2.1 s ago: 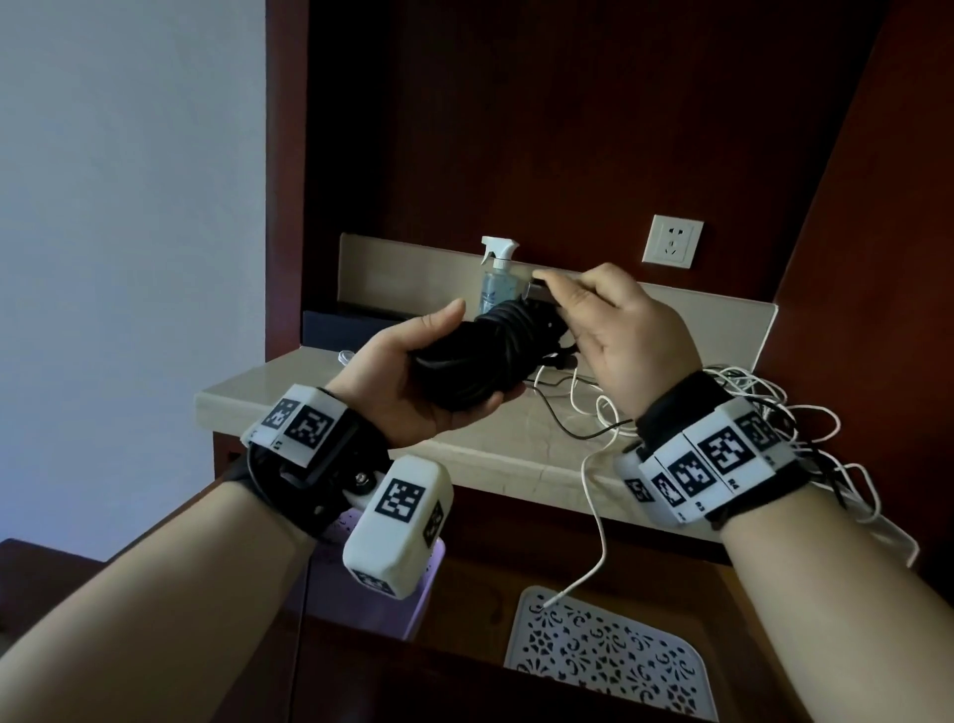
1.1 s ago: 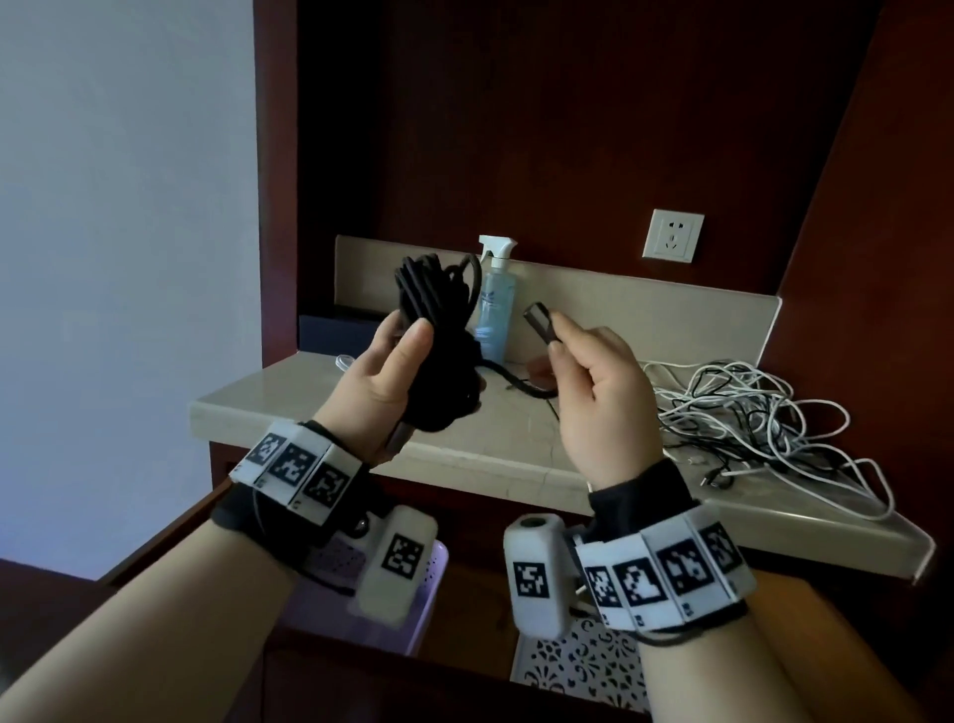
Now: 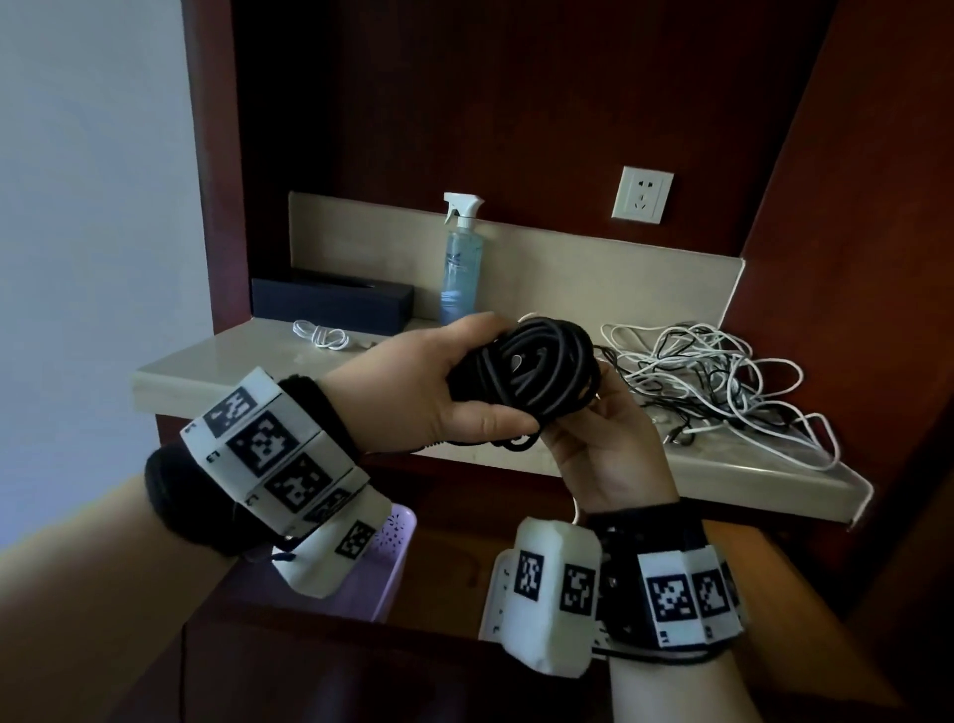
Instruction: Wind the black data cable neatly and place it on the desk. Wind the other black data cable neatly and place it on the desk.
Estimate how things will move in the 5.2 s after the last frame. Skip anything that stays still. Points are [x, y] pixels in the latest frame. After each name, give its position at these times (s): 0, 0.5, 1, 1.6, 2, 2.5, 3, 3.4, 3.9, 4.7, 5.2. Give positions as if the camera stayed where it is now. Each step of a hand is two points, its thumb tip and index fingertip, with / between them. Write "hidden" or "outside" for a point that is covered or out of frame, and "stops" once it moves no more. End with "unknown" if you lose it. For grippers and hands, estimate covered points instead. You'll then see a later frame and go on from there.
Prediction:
long thick black cable bundle: [531, 370] [534, 360] [509, 371] [510, 377] [513, 383] [509, 369] [517, 315] [532, 307] [502, 296] [380, 321] [334, 349]
left hand: [532, 423]/[533, 331] [548, 412]/[547, 326] [519, 412]/[509, 358] [524, 419]/[498, 357] [530, 422]/[511, 372] [536, 398]/[509, 392] [530, 352]/[482, 320] [546, 348]/[498, 288] [502, 331]/[468, 280] [381, 351]/[363, 291] [304, 360]/[311, 334]
right hand: [556, 404]/[558, 361] [536, 398]/[562, 359] [489, 383]/[491, 349] [504, 388]/[538, 323] [512, 392]/[499, 370] [513, 349]/[500, 341] [556, 343]/[562, 333] [538, 327]/[561, 310] [542, 305]/[532, 303] [399, 320]/[402, 301] [354, 332]/[362, 330]

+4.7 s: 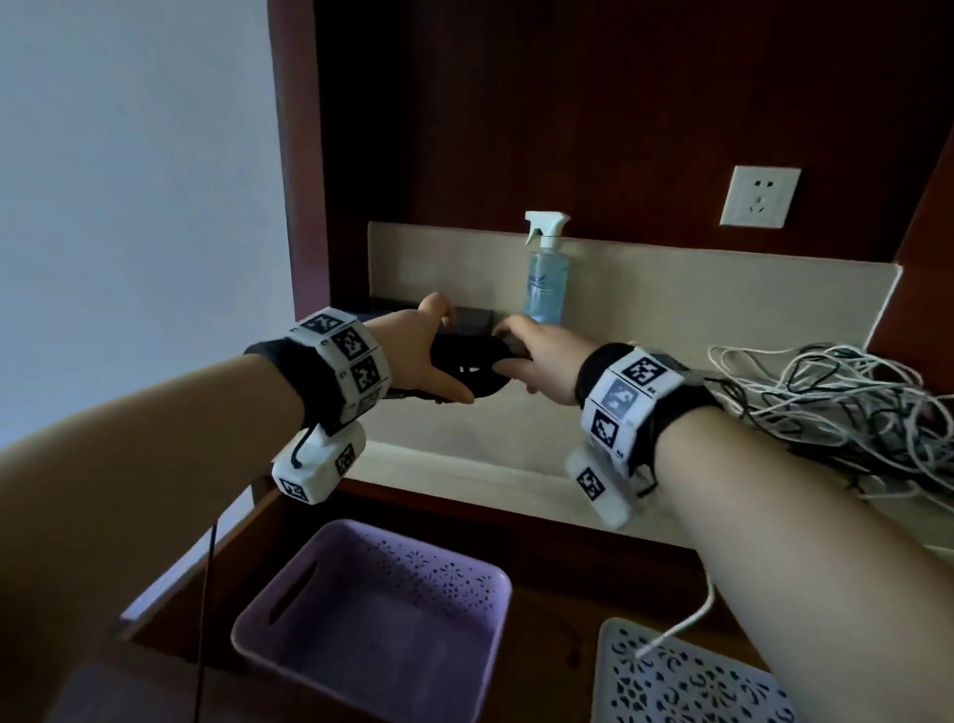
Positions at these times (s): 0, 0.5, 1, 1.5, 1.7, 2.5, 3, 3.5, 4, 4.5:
long thick black cable bundle: [470, 362] [414, 386] [404, 371] [414, 378] stops
thin black data cable: [730, 376] [730, 376] [730, 376] [730, 376] [730, 376] [654, 434] [637, 250] [681, 201] [606, 307] [554, 431]
left hand: [472, 397]/[450, 328] [386, 400]/[393, 371] [382, 375]/[387, 350] [444, 359]/[443, 335] [538, 393]/[544, 366] [659, 436]/[658, 406] [625, 239]/[608, 234] [688, 193]/[671, 194] [624, 358]/[571, 301] [387, 514]/[374, 586]
right hand: [491, 361]/[492, 338] [437, 370]/[445, 366] [423, 387]/[434, 367] [500, 378]/[507, 380] [668, 422]/[678, 437] [734, 421]/[719, 411] [787, 239]/[792, 232] [855, 271]/[864, 292] [750, 363]/[778, 387] [530, 530]/[526, 573]

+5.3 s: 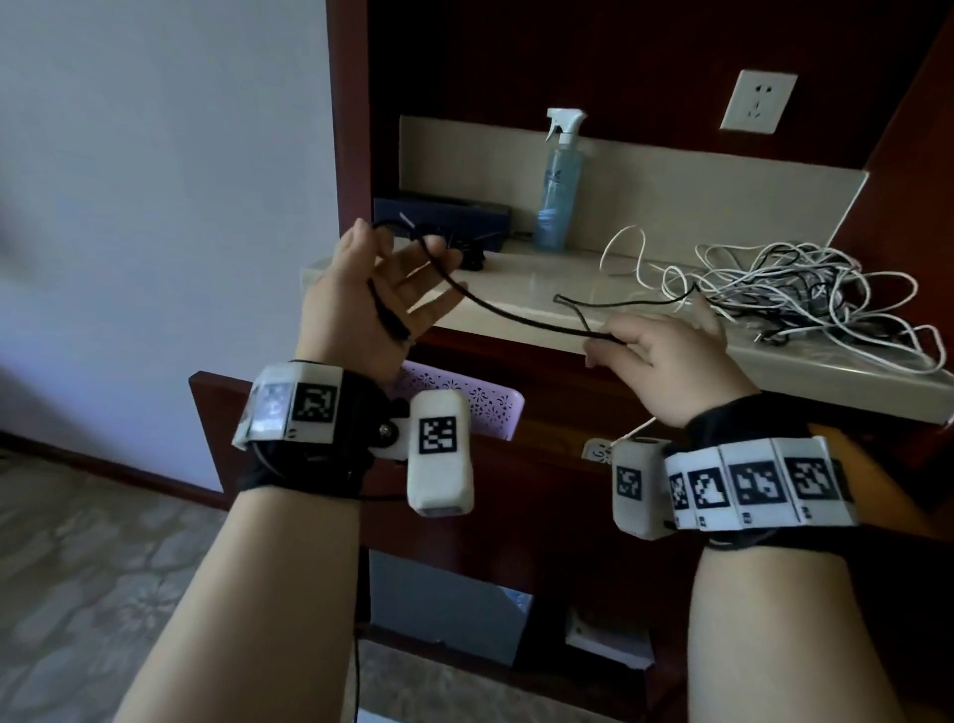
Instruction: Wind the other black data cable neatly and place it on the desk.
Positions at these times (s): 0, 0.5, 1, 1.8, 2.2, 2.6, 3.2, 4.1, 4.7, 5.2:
thin black data cable: [484, 306] [537, 358] [524, 352] [556, 313] [560, 333] [554, 339] [536, 335] [530, 315] [475, 294] [507, 344]
left hand: [366, 222]/[395, 248] [530, 301]/[561, 349] [517, 281]/[561, 306] [545, 336]/[563, 304] [588, 335]/[590, 325] [578, 308]/[605, 369] [567, 336]/[584, 367] [536, 278]/[588, 290] [419, 237]/[485, 259] [513, 256]/[535, 301]
right hand: [575, 336]/[586, 358] [548, 322]/[570, 309] [594, 306]/[574, 308] [597, 299]/[587, 304] [592, 315]/[581, 314] [600, 304]/[598, 302] [641, 267]/[627, 280] [621, 290]/[605, 277] [594, 350]/[584, 365] [638, 328]/[632, 323]

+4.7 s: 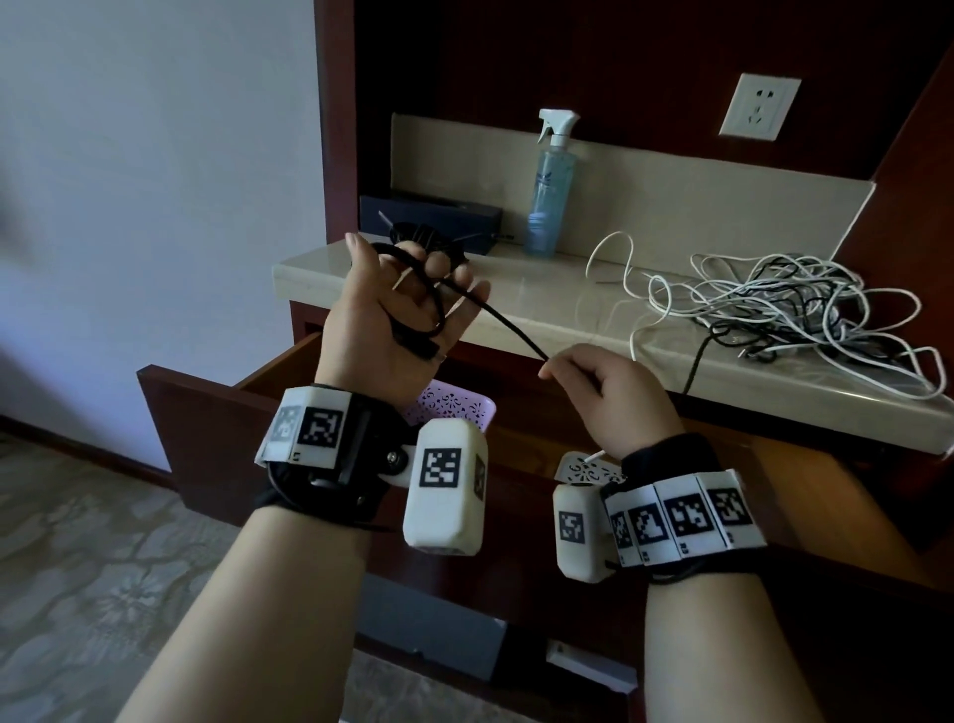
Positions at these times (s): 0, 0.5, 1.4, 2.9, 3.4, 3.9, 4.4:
thin black data cable: [429, 295] [462, 349] [546, 351] [478, 267] [564, 328] [533, 307] [560, 320]
left hand: [354, 230]/[420, 257] [454, 255]/[484, 304] [588, 352]/[591, 372] [443, 192]/[481, 228] [588, 264]/[578, 330] [553, 288]/[575, 306] [569, 275]/[588, 320]
right hand: [549, 360]/[536, 375] [585, 337]/[578, 331] [626, 308]/[612, 312] [600, 288]/[597, 285] [580, 286]/[569, 282] [642, 287]/[638, 286] [720, 306]/[703, 316]

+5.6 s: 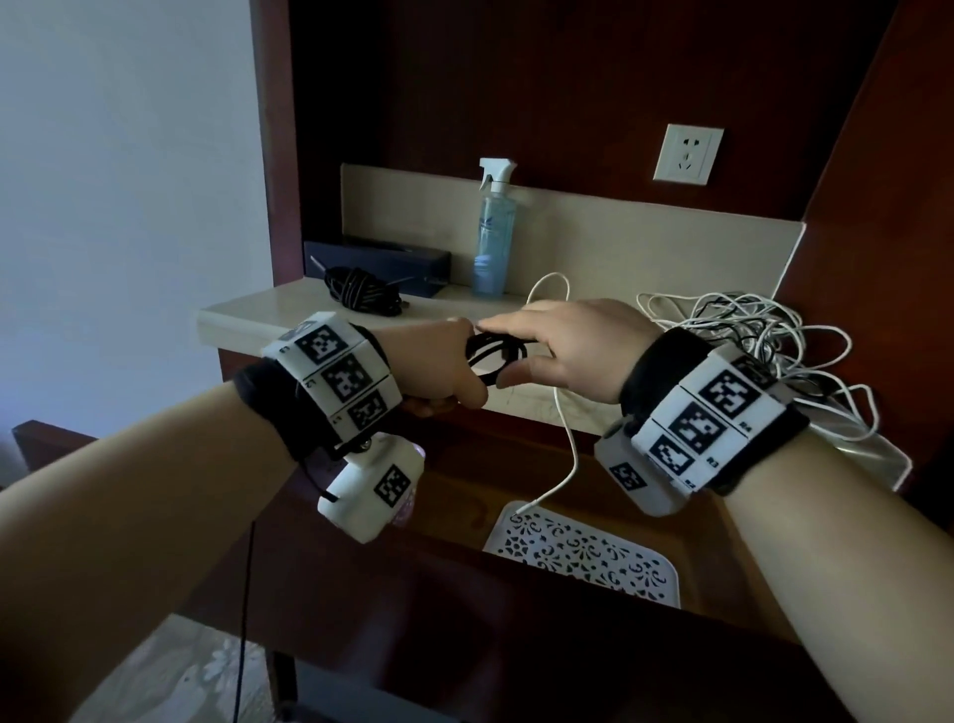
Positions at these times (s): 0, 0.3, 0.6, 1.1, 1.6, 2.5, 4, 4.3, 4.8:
thin black data cable: [493, 355] [501, 348] [485, 355] [492, 341] [477, 338] [483, 292] [424, 344] [464, 377] [435, 264]
left hand: [468, 402]/[472, 377] [527, 380]/[502, 369] [502, 338]/[507, 368] [494, 329]/[504, 358] [491, 336]/[488, 360] [479, 303]/[472, 329] [412, 333]/[407, 333] [446, 372]/[449, 366] [413, 272]/[413, 274]
right hand: [486, 371]/[468, 316] [503, 359]/[488, 341] [505, 338]/[492, 335] [490, 356]/[482, 312] [488, 327]/[492, 335] [503, 264]/[506, 287] [420, 376]/[419, 377] [444, 310]/[454, 312] [455, 314]/[439, 324]

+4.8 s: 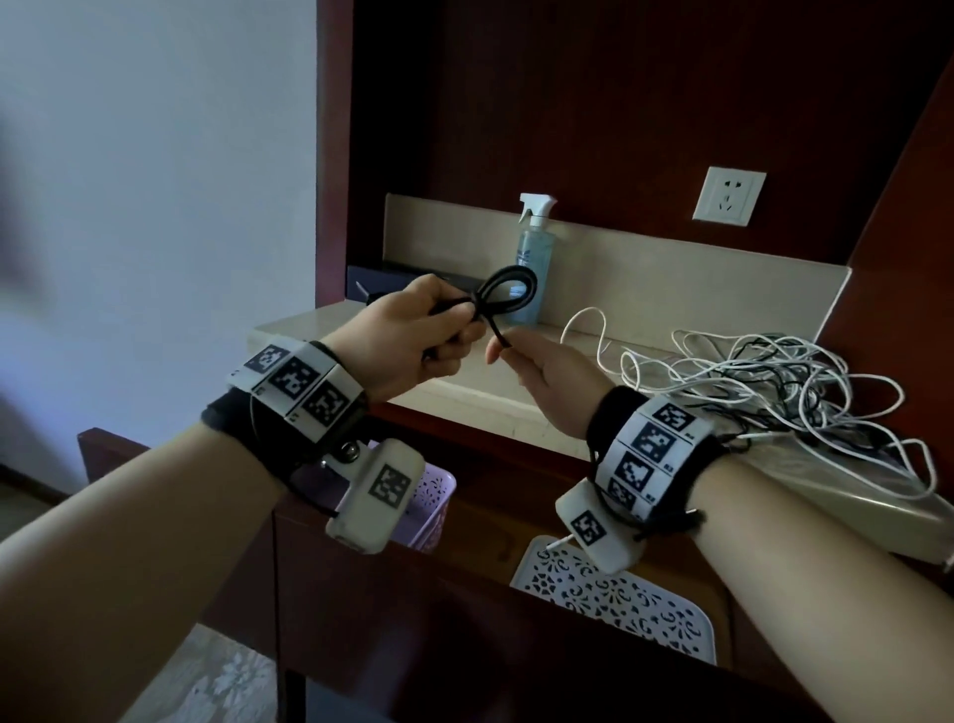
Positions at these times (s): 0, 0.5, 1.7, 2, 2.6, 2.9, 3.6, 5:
thin black data cable: [487, 301] [498, 288] [519, 283] [482, 298] [470, 343] [507, 385] [502, 357] [505, 368]
left hand: [467, 309]/[468, 312] [476, 291]/[481, 291] [495, 294]/[498, 292] [462, 310]/[466, 301] [455, 348]/[454, 337] [486, 386]/[490, 372] [484, 358]/[466, 349] [495, 342]/[490, 327]
right hand: [502, 350]/[485, 358] [507, 358]/[489, 346] [522, 322]/[502, 333] [506, 366]/[481, 349] [444, 409]/[431, 400] [491, 298]/[476, 301] [473, 423]/[488, 415] [507, 358]/[502, 362]

